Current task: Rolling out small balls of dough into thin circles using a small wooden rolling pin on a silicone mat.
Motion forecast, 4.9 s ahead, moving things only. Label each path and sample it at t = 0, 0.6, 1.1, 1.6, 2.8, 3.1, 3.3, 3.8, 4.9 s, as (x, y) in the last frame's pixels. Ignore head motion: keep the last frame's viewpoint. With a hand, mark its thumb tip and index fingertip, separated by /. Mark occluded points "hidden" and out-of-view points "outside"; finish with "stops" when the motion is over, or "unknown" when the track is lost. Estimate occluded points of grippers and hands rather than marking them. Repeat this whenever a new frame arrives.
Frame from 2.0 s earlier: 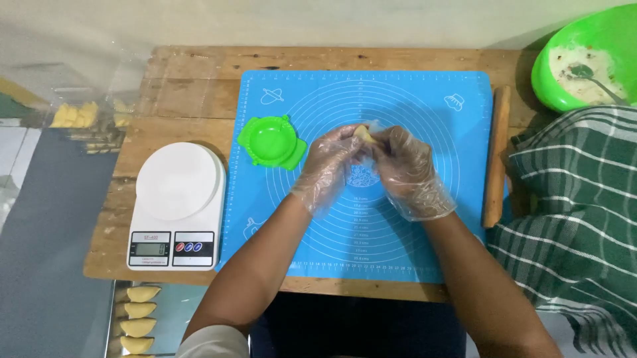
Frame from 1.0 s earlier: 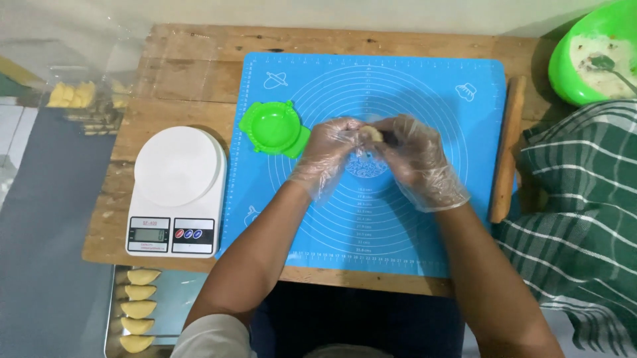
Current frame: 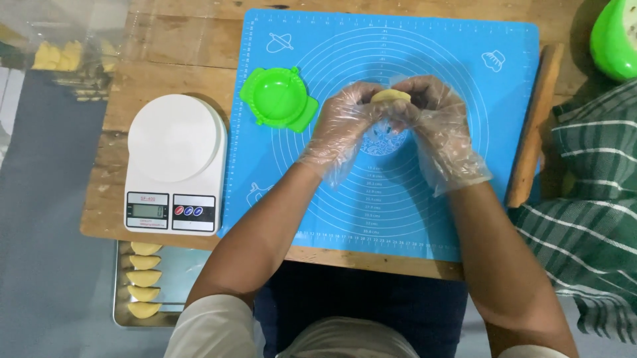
left hand: (392, 101)/(387, 91) (386, 96)/(378, 82) (396, 103)/(387, 84) (398, 98)/(390, 82) (395, 95)/(390, 85) (380, 90)/(380, 89) (391, 95)/(384, 76) (391, 94)/(385, 76) (385, 93)/(381, 87)
right hand: (391, 96)/(396, 91) (388, 100)/(401, 94) (380, 103)/(393, 94) (383, 94)/(397, 78) (381, 100)/(392, 92) (391, 91)/(406, 76) (378, 98)/(395, 86) (379, 103)/(393, 93) (387, 104)/(391, 94)

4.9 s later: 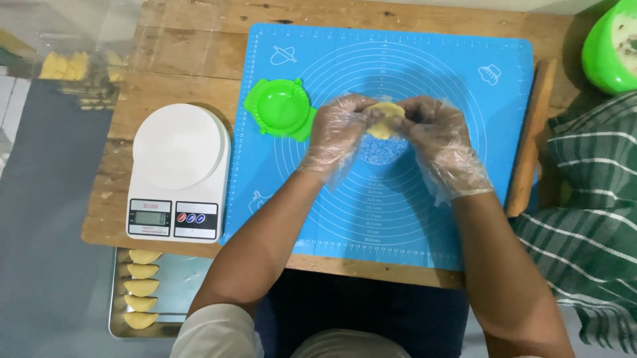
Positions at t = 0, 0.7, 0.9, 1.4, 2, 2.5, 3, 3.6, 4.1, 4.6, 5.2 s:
small piece of yellow dough: (383, 118) (392, 113) (388, 117) (384, 115) (394, 115) (387, 114) (393, 119) (390, 125) (395, 108) (396, 114) (400, 111)
left hand: (384, 106)/(381, 101) (376, 108)/(381, 101) (382, 112)/(383, 103) (382, 111)/(383, 97) (402, 114)/(396, 97) (383, 112)/(384, 102) (386, 117)/(384, 110) (389, 111)/(386, 108) (384, 116)/(390, 87) (383, 106)/(384, 99) (387, 107)/(387, 100)
right hand: (387, 117)/(391, 108) (391, 108)/(404, 91) (378, 113)/(395, 92) (382, 108)/(398, 92) (390, 109)/(398, 99) (380, 118)/(389, 110) (390, 105)/(397, 105) (389, 119)/(391, 112) (395, 104)/(403, 98) (393, 101)/(403, 98) (396, 104)/(409, 97)

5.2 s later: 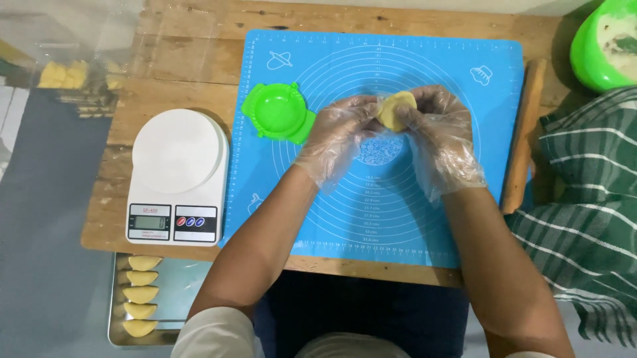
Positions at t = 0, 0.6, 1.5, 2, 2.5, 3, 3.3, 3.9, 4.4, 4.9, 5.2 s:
small piece of yellow dough: (396, 110) (395, 113) (379, 114) (380, 110) (379, 107) (381, 107) (388, 115) (383, 111) (382, 109) (383, 115) (384, 118)
left hand: (383, 107)/(383, 100) (380, 113)/(377, 109) (374, 105)/(370, 97) (375, 109)/(375, 98) (380, 111)/(372, 100) (379, 115)/(376, 99) (380, 117)/(381, 106) (386, 109)/(378, 104) (387, 104)/(378, 86) (388, 108)/(382, 99) (381, 109)/(379, 101)
right hand: (392, 103)/(404, 96) (386, 109)/(395, 98) (374, 118)/(386, 103) (379, 118)/(391, 102) (387, 112)/(390, 107) (390, 104)/(393, 107) (390, 103)/(396, 107) (387, 109)/(393, 107) (385, 107)/(399, 98) (387, 107)/(391, 95) (389, 105)/(394, 102)

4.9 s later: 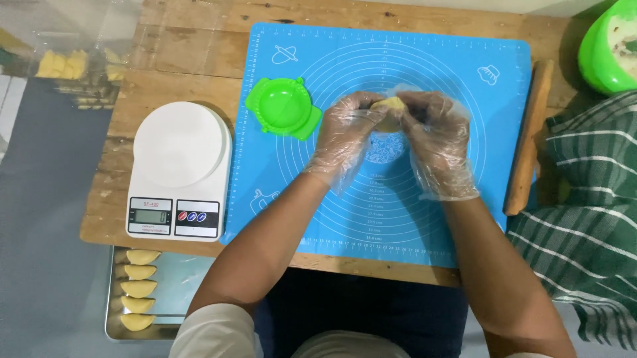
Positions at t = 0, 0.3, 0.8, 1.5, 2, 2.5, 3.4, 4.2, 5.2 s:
left hand: (394, 107)/(389, 98) (388, 108)/(386, 99) (384, 106)/(382, 96) (384, 108)/(385, 100) (382, 112)/(388, 102) (378, 101)/(379, 98) (387, 107)/(384, 97) (379, 105)/(378, 98) (392, 116)/(383, 106)

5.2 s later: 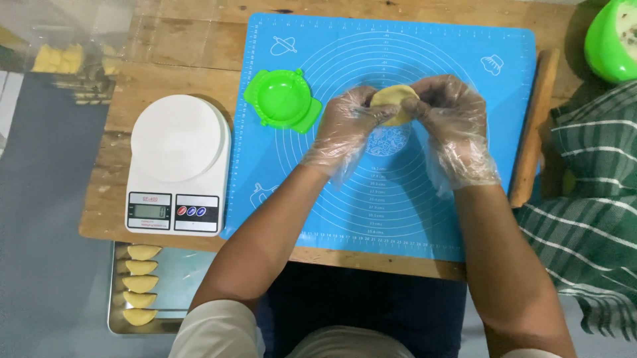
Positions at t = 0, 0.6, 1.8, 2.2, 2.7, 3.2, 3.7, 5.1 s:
left hand: (394, 108)/(384, 97) (392, 98)/(385, 87) (388, 103)/(386, 97) (386, 101)/(382, 96) (395, 104)/(388, 91) (387, 96)/(385, 92) (382, 93)/(380, 95) (387, 100)/(384, 91)
right hand: (395, 96)/(408, 88) (391, 101)/(401, 87) (403, 100)/(410, 73) (398, 93)/(407, 81) (391, 98)/(401, 94) (395, 100)/(407, 91) (379, 107)/(401, 81) (389, 103)/(399, 91)

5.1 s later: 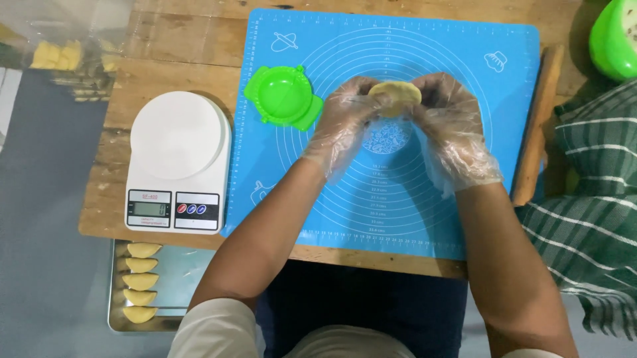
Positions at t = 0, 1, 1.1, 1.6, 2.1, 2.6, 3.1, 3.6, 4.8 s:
small piece of yellow dough: (395, 97) (399, 112) (402, 114) (406, 122) (404, 109) (395, 96) (395, 102) (395, 102) (389, 94)
left hand: (389, 97)/(387, 88) (392, 103)/(387, 94) (392, 102)/(392, 98) (398, 106)/(405, 101) (388, 101)/(399, 97) (396, 88)/(390, 86) (403, 100)/(393, 92) (401, 102)/(396, 93) (388, 91)/(384, 80)
right hand: (392, 99)/(402, 88) (397, 99)/(405, 94) (404, 94)/(410, 92) (407, 92)/(410, 94) (416, 82)/(416, 79) (399, 94)/(409, 86) (404, 93)/(409, 91) (411, 93)/(408, 96) (382, 107)/(401, 92)

